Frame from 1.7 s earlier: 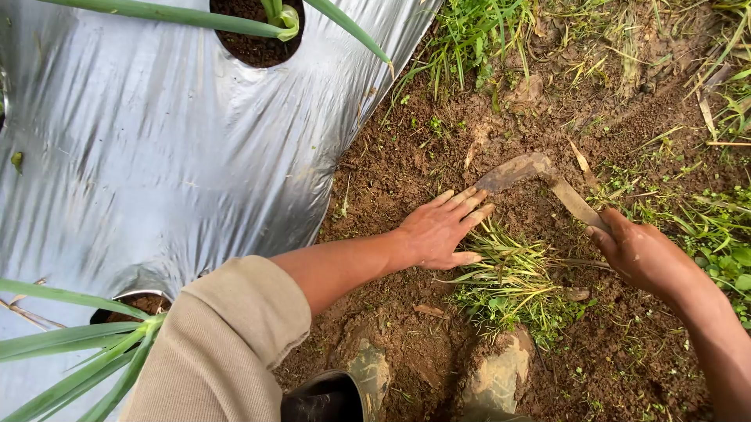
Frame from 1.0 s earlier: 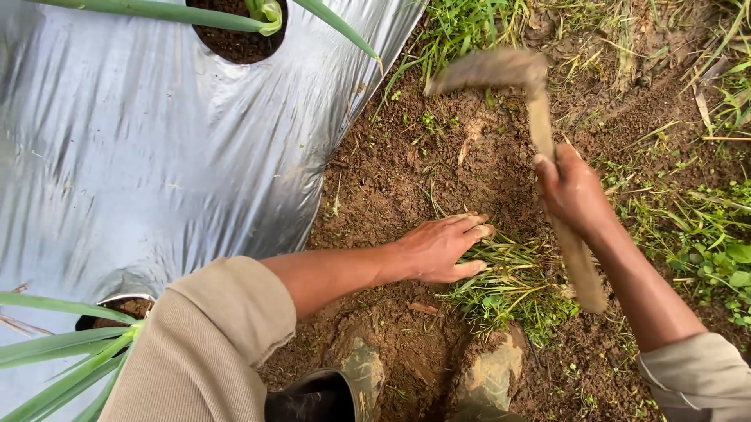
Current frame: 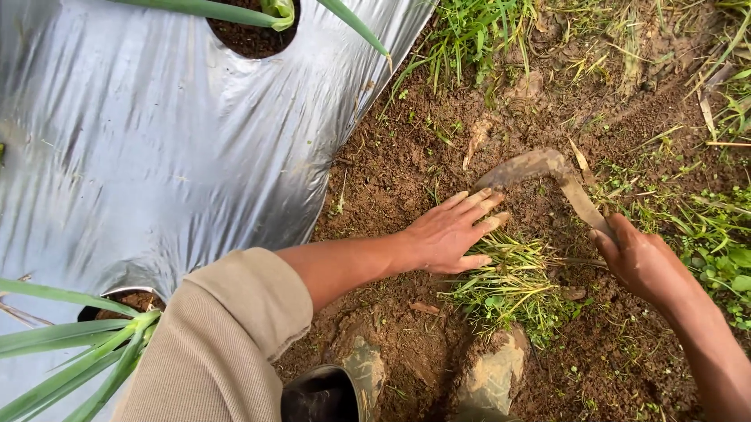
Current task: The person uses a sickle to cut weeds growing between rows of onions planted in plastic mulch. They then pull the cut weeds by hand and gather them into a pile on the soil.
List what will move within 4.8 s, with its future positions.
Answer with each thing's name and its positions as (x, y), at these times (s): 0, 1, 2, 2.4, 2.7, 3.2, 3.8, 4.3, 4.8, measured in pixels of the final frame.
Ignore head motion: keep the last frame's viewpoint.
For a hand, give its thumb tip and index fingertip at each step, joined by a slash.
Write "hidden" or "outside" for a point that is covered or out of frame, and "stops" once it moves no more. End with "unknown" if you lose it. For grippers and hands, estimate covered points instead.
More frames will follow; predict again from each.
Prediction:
sickle with wooden handle: (580, 202) (570, 128) (597, 224) (643, 191) (638, 202) (635, 206) (634, 207) (632, 205) (623, 184)
left hand: (492, 262)/(507, 213) (494, 275)/(498, 235) (489, 287)/(499, 235) (502, 271)/(497, 237) (444, 144)/(461, 129) (434, 136)/(428, 132) (435, 131)/(431, 128) (438, 115)/(440, 110) (435, 131)/(442, 124)
right hand: (601, 237)/(599, 242) (569, 156)/(569, 173) (618, 261)/(628, 237) (651, 227)/(659, 247) (642, 238)/(652, 255) (641, 239)/(654, 257) (639, 241)/(656, 258) (638, 241)/(657, 260) (624, 216)/(631, 238)

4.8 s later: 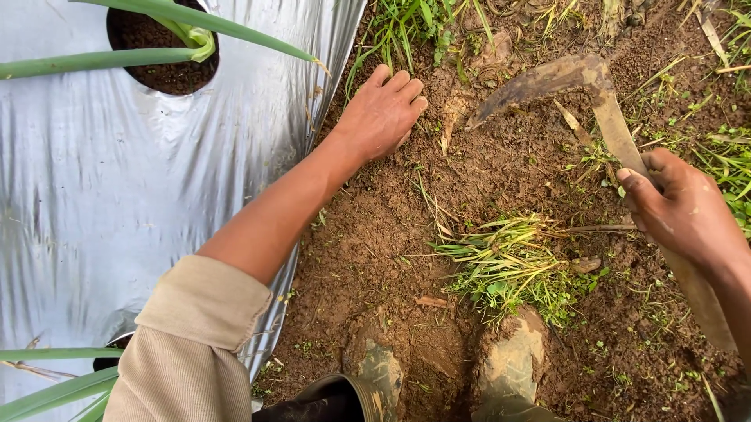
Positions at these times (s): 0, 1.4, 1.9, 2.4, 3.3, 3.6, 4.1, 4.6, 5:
sickle with wooden handle: (617, 138) (547, 118) (522, 142) (543, 151) (581, 181) (596, 174) (653, 149) stops
left hand: (405, 119)/(412, 109) (388, 103)/(391, 109) (391, 109)/(391, 113) (398, 125)/(399, 117) (460, 214)/(462, 203) (452, 237)/(462, 221) (458, 205)/(462, 186) (431, 125)/(424, 131) (456, 131)/(455, 123)
right hand: (622, 174)/(635, 198) (541, 156)/(536, 156) (527, 183)/(527, 178) (553, 191)/(563, 203) (608, 221)/(610, 195) (627, 208)/(627, 198) (665, 190)/(667, 198) stops

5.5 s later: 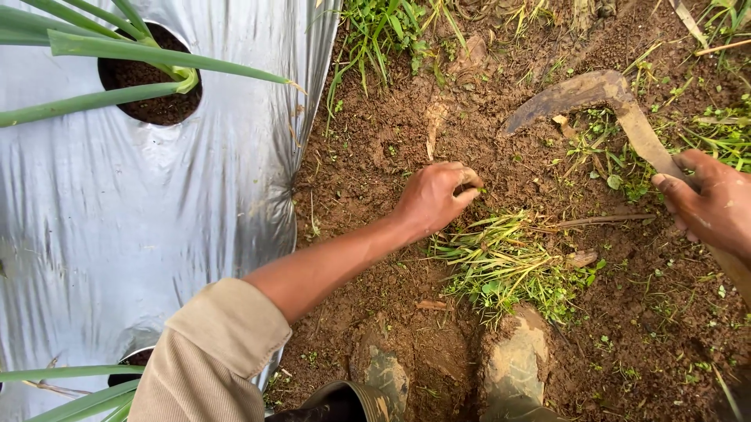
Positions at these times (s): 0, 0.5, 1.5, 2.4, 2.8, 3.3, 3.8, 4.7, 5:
sickle with wooden handle: (643, 138) (642, 138) (738, 134) (683, 138) (683, 141) (657, 138) (668, 100) outside (504, 23)
left hand: (477, 191)/(480, 184) (511, 271)/(503, 222) (494, 217)/(465, 198) (476, 189)/(453, 186) (493, 55)/(468, 35) (482, 70)/(470, 31) outside outside outside
right hand: (657, 177)/(661, 189) (661, 184)/(660, 178) (713, 177)/(710, 166) (672, 180)/(679, 165) (676, 190)/(666, 184) (641, 189)/(648, 149) (653, 159)/(659, 121) (551, 57)/outside (505, 89)/(508, 39)

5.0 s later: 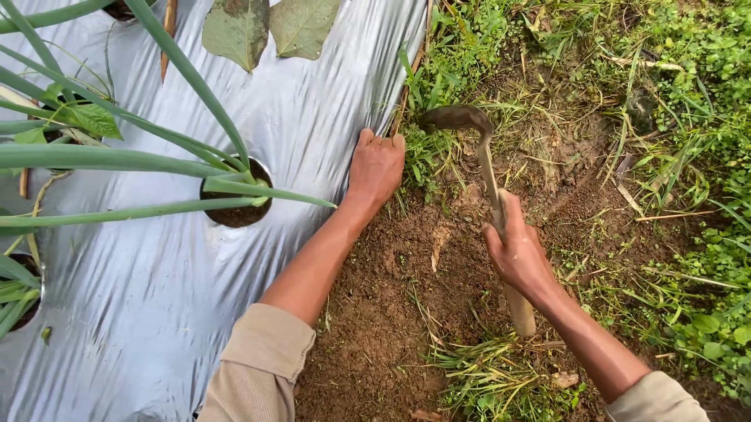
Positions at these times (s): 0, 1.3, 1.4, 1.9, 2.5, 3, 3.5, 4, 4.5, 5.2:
sickle with wooden handle: (490, 185) (566, 222) (569, 221) (577, 222) (600, 234) (594, 230) (589, 228) (588, 230) (599, 240) (612, 242)
leafy weed clump with soil on its roots: (417, 159) (417, 159) (417, 159) (417, 159) (417, 159) (417, 159) (417, 159) (430, 172) (430, 166) (435, 173)
left hand: (393, 145)/(397, 151) (405, 189)/(415, 137) (406, 181)/(419, 144) (410, 153)/(414, 160) (392, 160)/(407, 170) (405, 201)/(421, 133) (402, 173)/(431, 166) (425, 175)/(418, 182) (423, 165)/(419, 180) (416, 191)/(412, 205)
right hand: (491, 228)/(493, 195) (561, 265)/(560, 249) (565, 264)/(562, 254) (572, 267)/(571, 255) (592, 282)/(593, 270) (587, 276)/(589, 265) (585, 276)/(584, 263) (584, 276)/(583, 264) (593, 289)/(591, 277) (604, 297)/(606, 289)

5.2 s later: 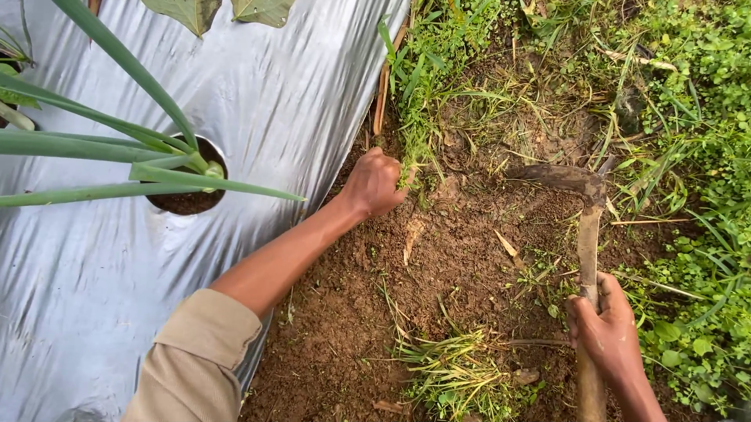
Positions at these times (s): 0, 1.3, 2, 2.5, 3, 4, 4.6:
sickle with wooden handle: (588, 246) (573, 282) (556, 278) (549, 279) (553, 281) (477, 295) (416, 288)
leafy weed clump with soil on its roots: (408, 170) outside outside outside outside (167, 281) (163, 281)
left hand: (393, 180)/(388, 195) (396, 256)/(370, 288) (323, 270)/(292, 304) (298, 259)/(319, 304) (327, 290)/(360, 246) (192, 198)/(209, 188) (199, 204)/(211, 196)
right hand: (574, 301)/(577, 294) (557, 330)/(559, 318) (547, 328)/(548, 308) (543, 334)/(546, 317) (546, 337)/(550, 320) (479, 358)/(479, 337) (423, 344)/(425, 342)

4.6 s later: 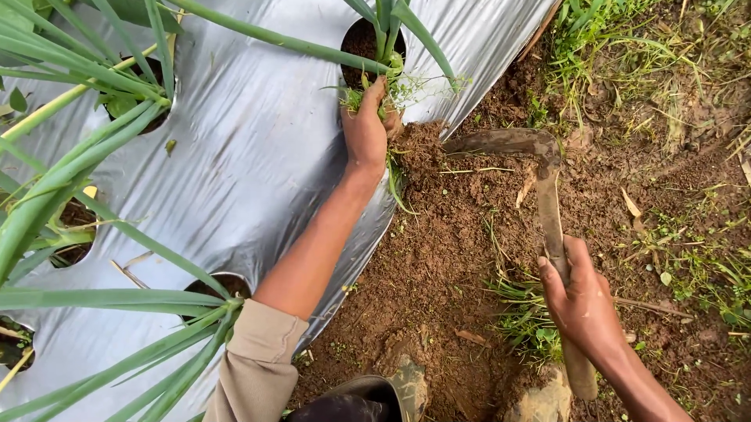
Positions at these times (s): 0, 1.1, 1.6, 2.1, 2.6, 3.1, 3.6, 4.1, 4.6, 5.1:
sickle with wooden handle: (549, 213) (556, 235) (606, 209) (582, 200) (552, 228) (536, 217) (560, 207) (576, 229) (606, 232) outside
leafy weed clump with soil on its roots: (393, 115) (397, 115) (400, 115) (400, 114) (398, 110) (398, 113) (397, 110) (395, 116) (395, 120) (557, 189)
left hand: (379, 83)/(372, 89) (388, 83)/(360, 89) (393, 83)/(361, 95) (391, 82)/(371, 95) (387, 85)/(374, 79) (384, 84)/(373, 88) (386, 85)/(351, 89) (380, 86)/(384, 75) (384, 86)/(374, 110) (569, 190)/(523, 219)
right hand: (546, 266)/(549, 265) (553, 283)/(551, 271) (590, 267)/(595, 268) (585, 255)/(585, 261) (554, 263)/(555, 276) (536, 249)/(535, 264) (545, 236)/(543, 246) (570, 259)/(573, 273) (603, 266)/(604, 284) outside

